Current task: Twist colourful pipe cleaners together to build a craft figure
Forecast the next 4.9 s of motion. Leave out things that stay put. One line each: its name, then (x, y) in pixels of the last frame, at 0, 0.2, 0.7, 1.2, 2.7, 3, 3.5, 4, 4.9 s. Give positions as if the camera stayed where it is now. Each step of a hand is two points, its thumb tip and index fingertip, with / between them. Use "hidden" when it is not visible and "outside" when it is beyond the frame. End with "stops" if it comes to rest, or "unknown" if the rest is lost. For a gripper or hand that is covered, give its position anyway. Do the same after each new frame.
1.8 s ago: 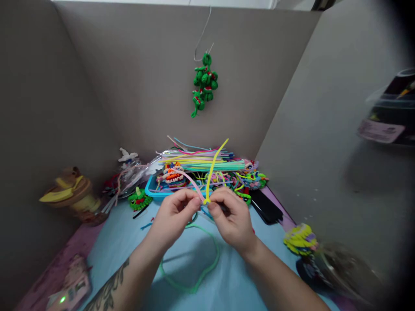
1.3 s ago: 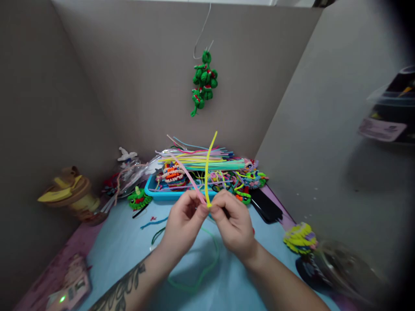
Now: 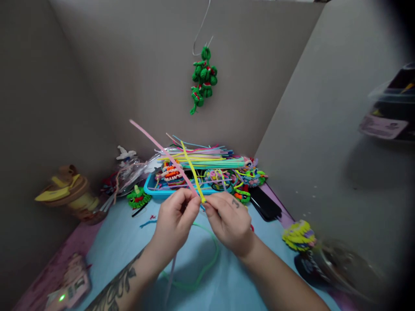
cross of twisted pink, yellow, lilac and blue pipe cleaners: (202, 200) (202, 202) (202, 200) (198, 198) (192, 287) (192, 246) (176, 231) (123, 218) (175, 250)
mint green pipe cleaner loop: (189, 257) (189, 257) (189, 257) (189, 257) (189, 257) (189, 257) (189, 257) (189, 257) (189, 240)
left hand: (199, 198)/(196, 208) (201, 196)/(197, 207) (201, 197)/(199, 204) (201, 200)/(196, 185) (193, 303)/(190, 275) (190, 250)/(187, 240) (179, 233)/(177, 228) (129, 219)/(124, 211) (175, 256)/(173, 240)
right hand: (207, 207)/(201, 203) (208, 207)/(202, 206) (202, 199)/(205, 203) (203, 200)/(200, 205) (197, 281)/(188, 249) (204, 245)/(197, 238) (211, 245)/(193, 233) outside (199, 222)/(199, 213)

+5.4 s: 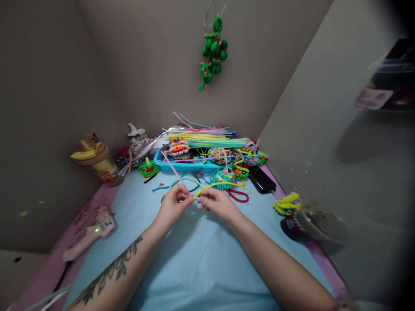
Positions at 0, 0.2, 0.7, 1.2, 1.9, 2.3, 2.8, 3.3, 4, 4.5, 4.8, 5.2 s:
cross of twisted pink, yellow, lilac and blue pipe cleaners: (195, 198) (195, 197) (195, 201) (193, 205) (198, 215) (201, 216) (199, 215) (196, 214) (203, 206) (208, 211) (210, 210) (212, 212)
mint green pipe cleaner loop: (193, 199) (193, 199) (188, 199) (186, 197) (182, 199) (175, 189) (174, 188) (174, 166) (192, 167) (194, 169) (195, 170) (196, 172)
left hand: (196, 199)/(188, 195) (192, 197)/(184, 194) (174, 195)/(167, 195) (172, 192)/(171, 187) (169, 184)/(171, 180) (159, 176)/(161, 175) (159, 178)/(156, 177) (168, 157)/(166, 156) (193, 154)/(191, 155) (197, 157)/(194, 160) stops
right hand: (197, 200)/(197, 200) (193, 198)/(195, 200) (195, 201)/(196, 201) (193, 204)/(194, 204) (198, 214)/(197, 215) (202, 216)/(201, 217) (207, 205)/(207, 207) (207, 171)/(206, 174) (197, 155)/(193, 155) (199, 155)/(196, 158) (196, 162)/(197, 156) (194, 162)/(198, 158)

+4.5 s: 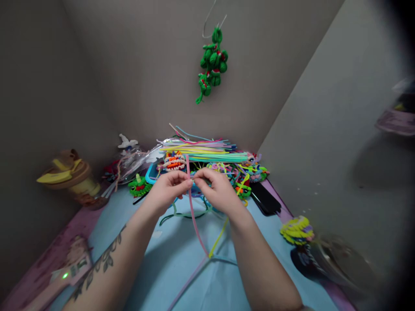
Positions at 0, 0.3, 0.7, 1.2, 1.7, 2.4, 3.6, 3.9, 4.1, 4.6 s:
cross of twisted pink, yellow, lilac and blue pipe cleaners: (209, 257) (211, 256) (213, 258) (211, 256) (206, 250) (197, 231) (196, 220) (197, 211) (204, 230) (205, 231)
mint green pipe cleaner loop: (191, 196) (193, 197) (194, 199) (195, 202) (194, 199) (188, 195) (183, 197) (169, 183) (152, 166) (121, 147)
left hand: (195, 182)/(190, 184) (195, 179)/(187, 180) (196, 180)/(189, 180) (197, 183)/(194, 185) (197, 187)/(194, 188) (180, 176)/(175, 175) (178, 180)/(174, 178) (166, 171)/(163, 168) (129, 157)/(124, 155) (88, 153)/(74, 150)
right hand: (198, 180)/(193, 183) (193, 188)/(194, 180) (192, 187)/(195, 182) (196, 180)/(194, 177) (196, 174)/(195, 172) (201, 182)/(200, 187) (198, 224)/(193, 217) (198, 221)/(191, 217) (206, 236)/(195, 233) (193, 213)/(189, 209)

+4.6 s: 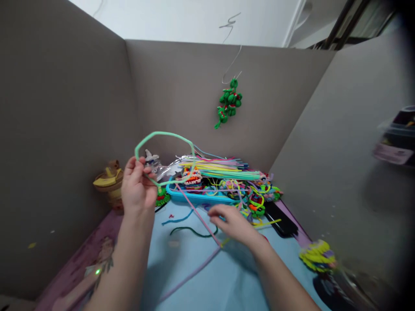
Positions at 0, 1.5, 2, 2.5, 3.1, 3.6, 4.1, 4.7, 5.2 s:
mint green pipe cleaner loop: (165, 159) (229, 188) (230, 188) (227, 187) (224, 186) (221, 185) (220, 187) (224, 202) (222, 214)
left hand: (144, 162)/(138, 159) (216, 197)/(213, 203) (218, 198)/(214, 205) (215, 196)/(211, 202) (217, 202)/(215, 207) (216, 204)/(217, 207) (215, 205)/(216, 209) (216, 197)/(216, 203) (221, 199)/(220, 204)

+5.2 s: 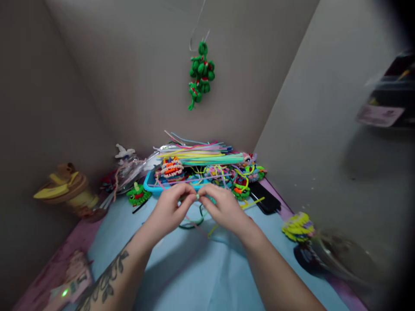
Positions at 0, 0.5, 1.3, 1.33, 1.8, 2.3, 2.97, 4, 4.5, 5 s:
cross of twisted pink, yellow, lilac and blue pipe cleaners: (209, 236) (209, 236) (208, 241) (208, 241) (210, 209) (221, 149) (192, 188) (173, 179) (135, 173) (131, 175)
mint green pipe cleaner loop: (196, 211) (191, 184) (132, 166) (127, 165) (100, 164) outside (148, 190) (126, 195) (87, 193) (87, 194)
left hand: (195, 195)/(194, 200) (197, 195)/(197, 193) (129, 168)/(131, 170) (127, 168)/(128, 169) (102, 170)/(107, 171) (93, 185)/(111, 174) (195, 195)/(195, 185) (175, 179)/(176, 180) (144, 173)/(148, 174) (144, 175)/(147, 178)
right hand: (201, 198)/(197, 200) (205, 197)/(196, 197) (213, 239)/(208, 239) (213, 238)/(208, 239) (217, 210)/(213, 210) (223, 153)/(219, 141) (196, 190)/(209, 176) (202, 187)/(194, 185) (239, 163)/(236, 164) (193, 159)/(192, 157)

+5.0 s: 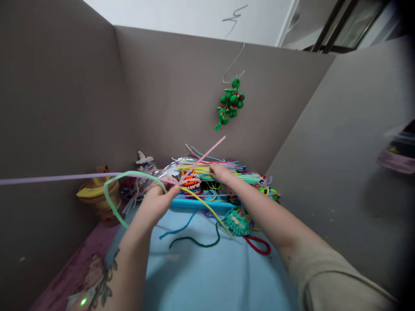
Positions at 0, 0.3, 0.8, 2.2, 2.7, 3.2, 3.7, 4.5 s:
cross of twisted pink, yellow, lilac and blue pipe cleaners: (180, 186) (180, 185) (209, 201) (227, 225) (228, 225) (226, 222) (224, 218) (214, 202)
mint green pipe cleaner loop: (134, 197) (141, 192) (173, 212) (198, 207) (199, 207) (200, 209) (195, 211) (185, 213)
single yellow pipe cleaner: (211, 169) (217, 167) (214, 188) (231, 178) (233, 178) (234, 179) (230, 186) (214, 209)
left hand: (182, 185)/(181, 188) (183, 184)/(180, 186) (213, 201)/(207, 201) (229, 224)/(225, 225) (229, 224)/(225, 222) (228, 222)/(225, 222) (229, 219)/(226, 218) (219, 198)/(209, 203)
right hand: (211, 173)/(210, 172) (223, 165)/(220, 163) (217, 196)/(218, 195) (231, 170)/(233, 171) (232, 171)/(235, 172) (233, 171)/(237, 171) (229, 186)/(224, 182) (212, 236)/(211, 236)

